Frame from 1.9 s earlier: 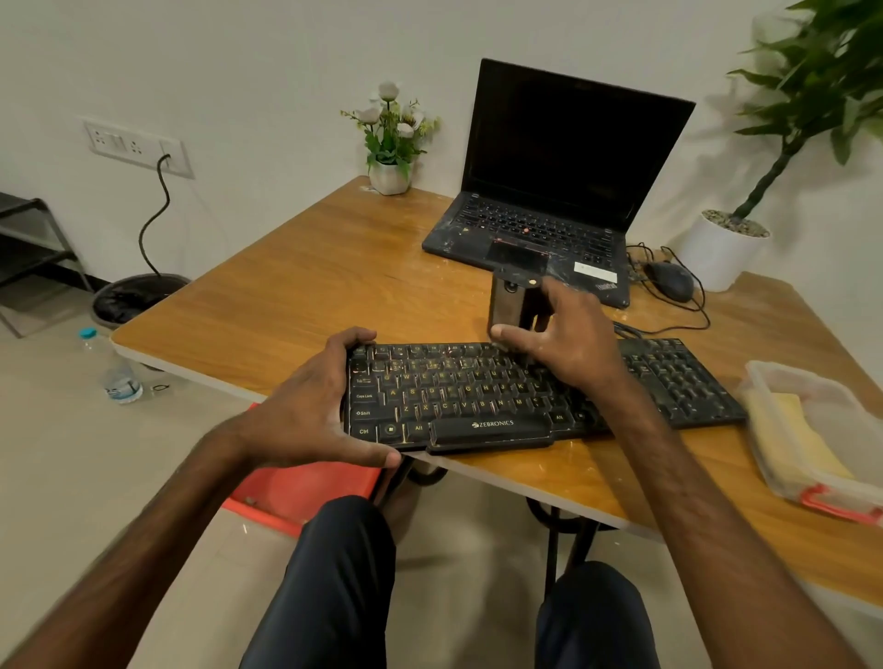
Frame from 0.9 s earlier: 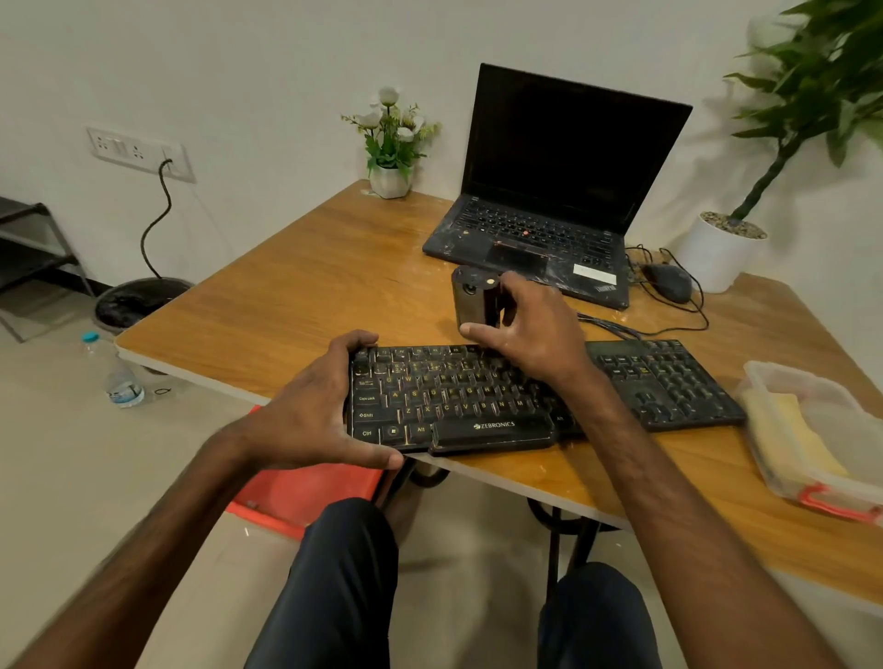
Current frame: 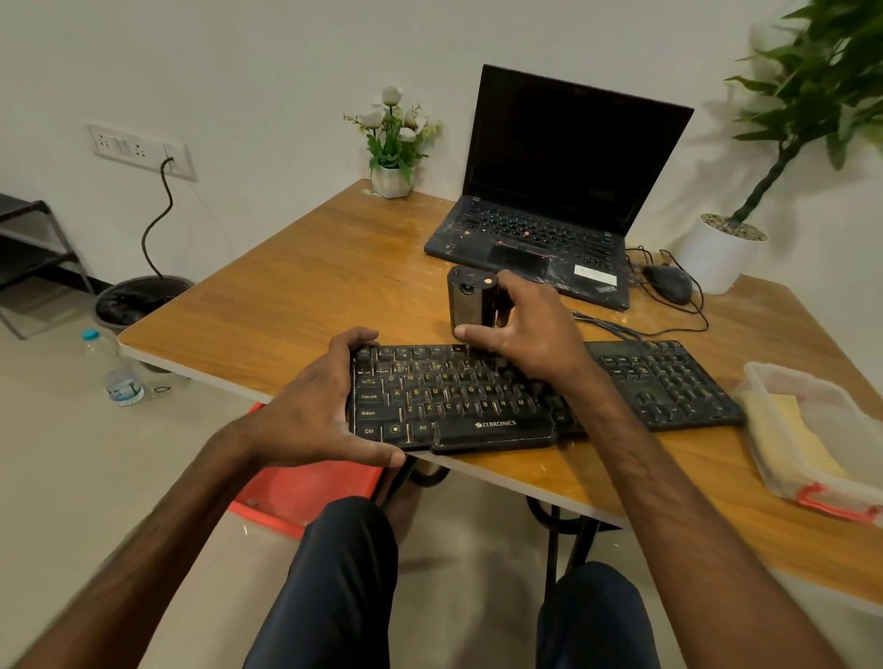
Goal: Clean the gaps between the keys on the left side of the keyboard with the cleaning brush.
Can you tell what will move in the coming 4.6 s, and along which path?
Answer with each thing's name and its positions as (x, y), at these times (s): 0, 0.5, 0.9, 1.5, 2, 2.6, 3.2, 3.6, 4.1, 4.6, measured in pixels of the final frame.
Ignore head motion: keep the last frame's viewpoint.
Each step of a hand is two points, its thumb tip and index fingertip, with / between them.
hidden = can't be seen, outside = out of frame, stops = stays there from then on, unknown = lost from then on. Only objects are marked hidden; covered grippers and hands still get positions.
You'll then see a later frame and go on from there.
black cleaning brush: (472, 303) (473, 312) (489, 299) (503, 309) (460, 318) (444, 301) (433, 302) (409, 300) (394, 310) (391, 310)
left hand: (401, 462)/(383, 327) (401, 463)/(383, 328) (403, 462)/(385, 328) (402, 461)/(385, 329) (401, 463)/(385, 328) (401, 464)/(385, 330) (402, 463)/(382, 328) (401, 462)/(383, 327) (394, 465)/(371, 313) (400, 462)/(370, 305)
right hand: (455, 328)/(474, 292) (455, 341)/(476, 302) (468, 326)/(494, 295) (480, 337)/(506, 301) (443, 346)/(459, 307) (425, 329)/(446, 293) (415, 327)/(440, 292) (392, 328)/(416, 293) (378, 340)/(398, 300) (384, 330)/(403, 293)

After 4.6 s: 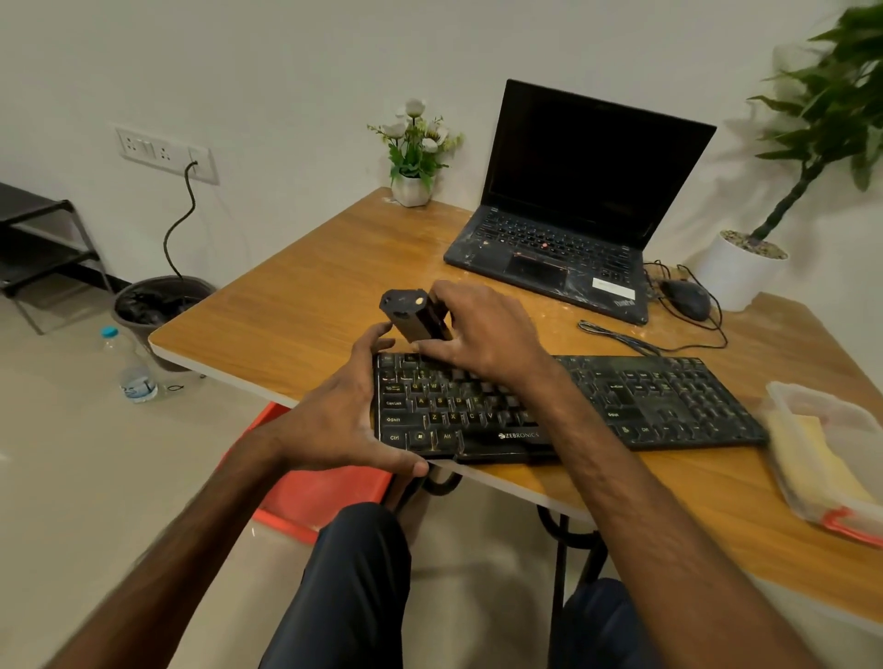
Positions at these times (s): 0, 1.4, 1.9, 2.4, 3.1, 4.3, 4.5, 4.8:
black cleaning brush: (417, 319) (407, 329) (387, 347) (418, 325) (424, 353) (605, 337) (524, 378) (624, 361)
right hand: (410, 339)/(428, 303) (391, 356)/(406, 309) (377, 376)/(397, 338) (396, 352)/(416, 308) (403, 379)/(429, 350) (571, 350)/(610, 334) (502, 402)/(535, 378) (590, 373)/(630, 358)

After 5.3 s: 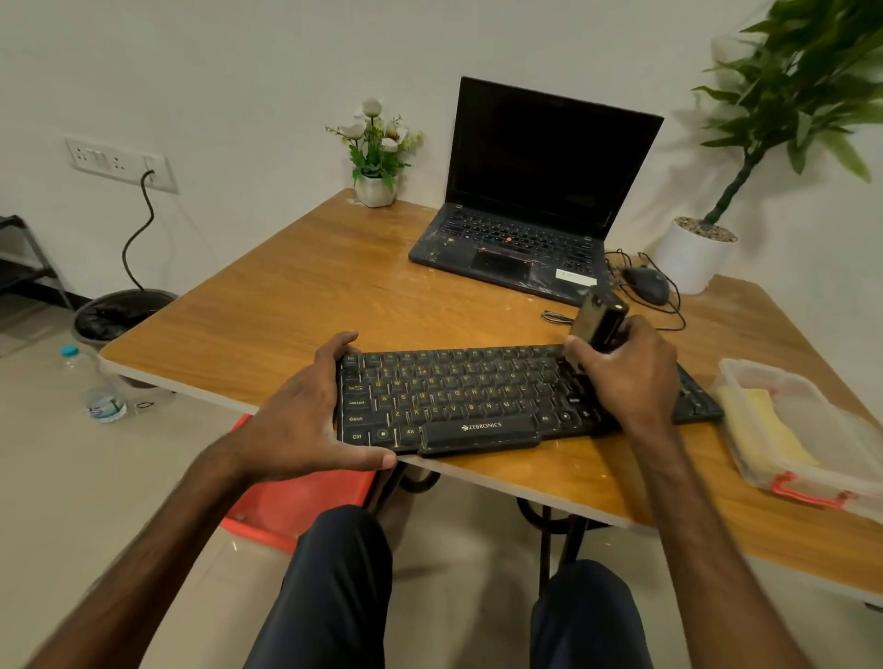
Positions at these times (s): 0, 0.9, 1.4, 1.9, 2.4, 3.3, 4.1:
black cleaning brush: (597, 323) (389, 383) (525, 398) (608, 389) (607, 348) (361, 393) (594, 346)
right hand: (567, 335)/(607, 326) (360, 405)/(400, 382) (497, 424)/(531, 403) (569, 414)/(604, 395) (576, 362)/(613, 347) (332, 430)/(371, 397) (564, 365)/(601, 345)

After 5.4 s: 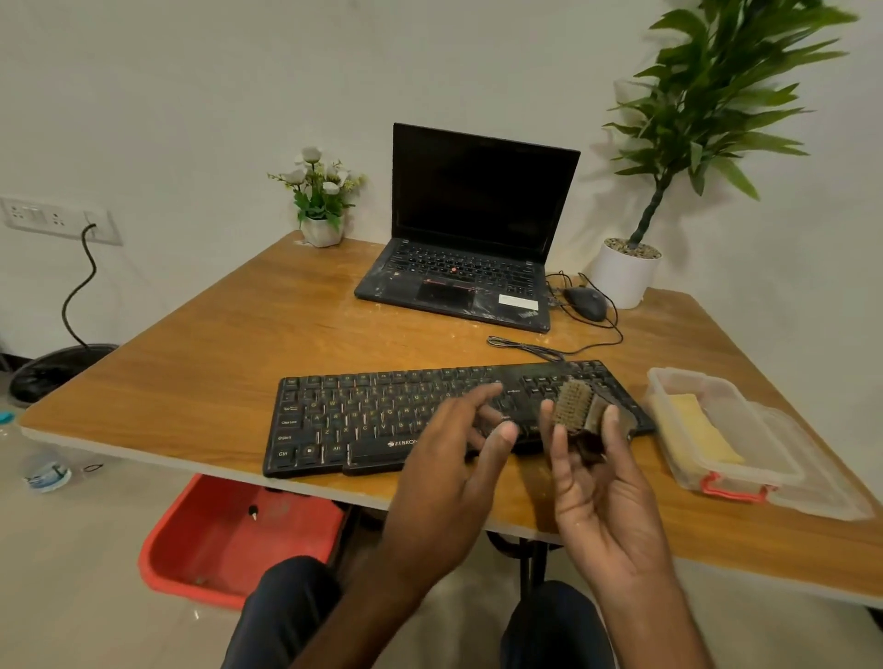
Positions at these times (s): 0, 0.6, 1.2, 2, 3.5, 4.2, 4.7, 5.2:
black cleaning brush: (586, 418) (594, 456) (620, 475) (616, 465) (608, 476) (596, 477) (590, 473) (612, 473)
left hand: (511, 428)/(504, 380) (614, 446)/(619, 426) (603, 453)/(605, 461) (617, 498)/(613, 450) (600, 450)/(604, 394) (590, 439)/(605, 418) (586, 435)/(596, 418) (593, 432)/(593, 380)
right hand: (617, 422)/(573, 386) (619, 440)/(548, 432) (636, 460)/(601, 438) (621, 449)/(601, 433) (604, 450)/(591, 436) (599, 466)/(582, 430) (592, 449)/(575, 426) (620, 452)/(601, 424)

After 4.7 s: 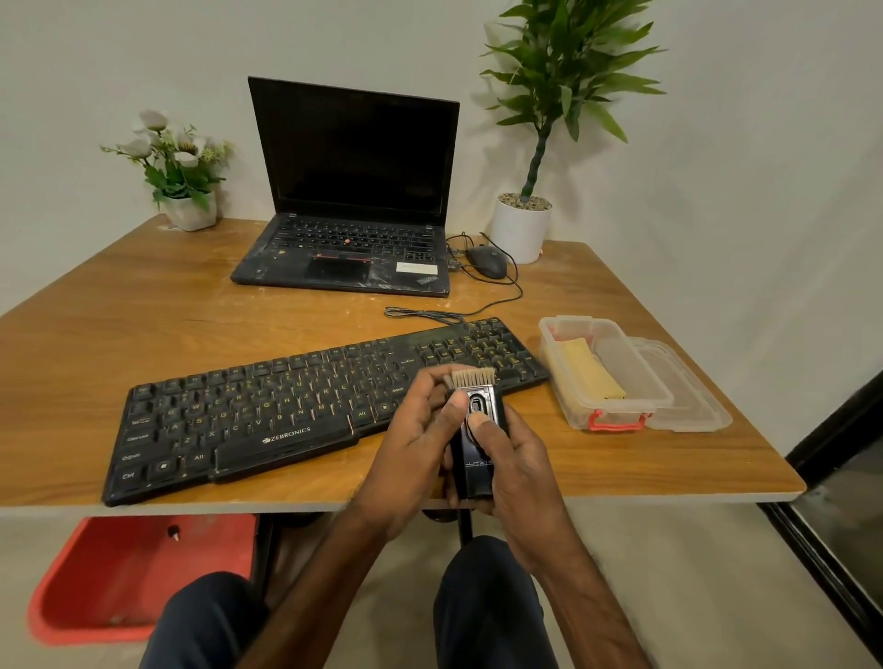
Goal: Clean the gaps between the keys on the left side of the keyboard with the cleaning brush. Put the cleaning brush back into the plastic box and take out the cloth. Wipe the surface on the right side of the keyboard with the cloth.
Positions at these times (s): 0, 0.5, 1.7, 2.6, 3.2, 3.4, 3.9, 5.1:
black cleaning brush: (476, 435) (493, 431) (533, 429) (549, 436) stops
yellow cloth: (588, 371) (588, 371) (588, 371) (572, 361) (567, 353) (572, 340) (543, 318) (419, 409)
black external keyboard: (338, 404) (338, 404) (338, 404) (338, 404) (338, 404) (309, 396) (275, 378) (197, 417)
left hand: (464, 397)/(476, 378) (468, 393)/(467, 338) (496, 409)/(505, 375) (505, 418)/(501, 372) (465, 414)/(454, 372) (434, 421)/(428, 375) (414, 418)/(409, 383) (400, 440)/(370, 324)
right hand: (472, 410)/(458, 389) (493, 409)/(477, 383) (509, 407)/(533, 355) (576, 387)/(575, 347) (576, 373)/(572, 350) (578, 342)/(593, 321) (578, 295)/(534, 301) (419, 388)/(444, 363)

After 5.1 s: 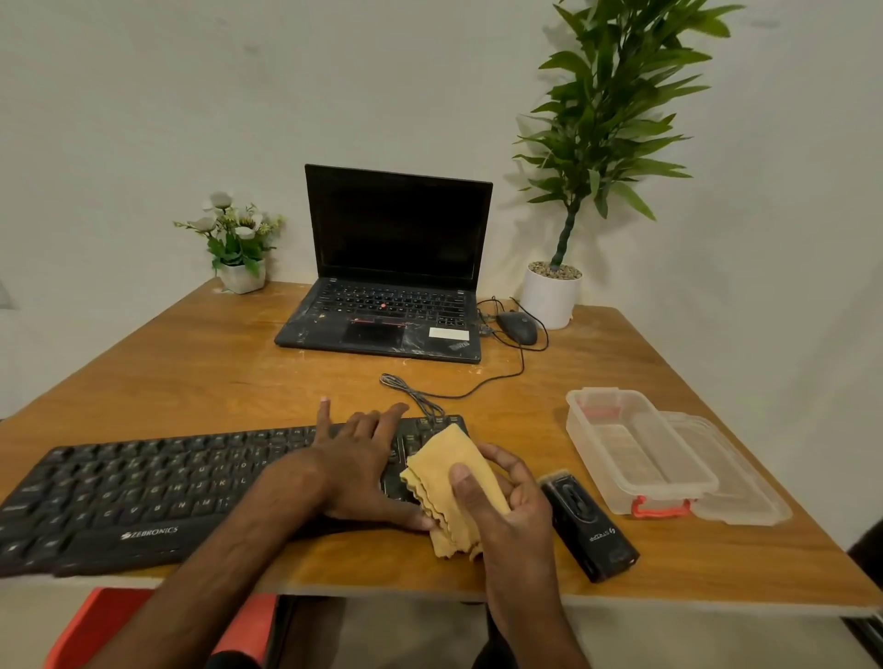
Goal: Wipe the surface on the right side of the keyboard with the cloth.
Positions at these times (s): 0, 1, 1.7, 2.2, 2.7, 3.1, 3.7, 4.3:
yellow cloth: (453, 490) (423, 440) (399, 447) (417, 442) (442, 441) (421, 441) (454, 473) (457, 463)
left hand: (433, 521)/(404, 394) (367, 574)/(360, 419) (363, 580)/(358, 422) (362, 577)/(357, 421) (421, 553)/(388, 435) stops
right hand: (453, 469)/(478, 442) (436, 441)/(410, 428) (411, 441)/(377, 426) (431, 446)/(393, 426) (463, 454)/(430, 439) (441, 457)/(410, 437) (466, 495)/(439, 452) (474, 478)/(459, 445)

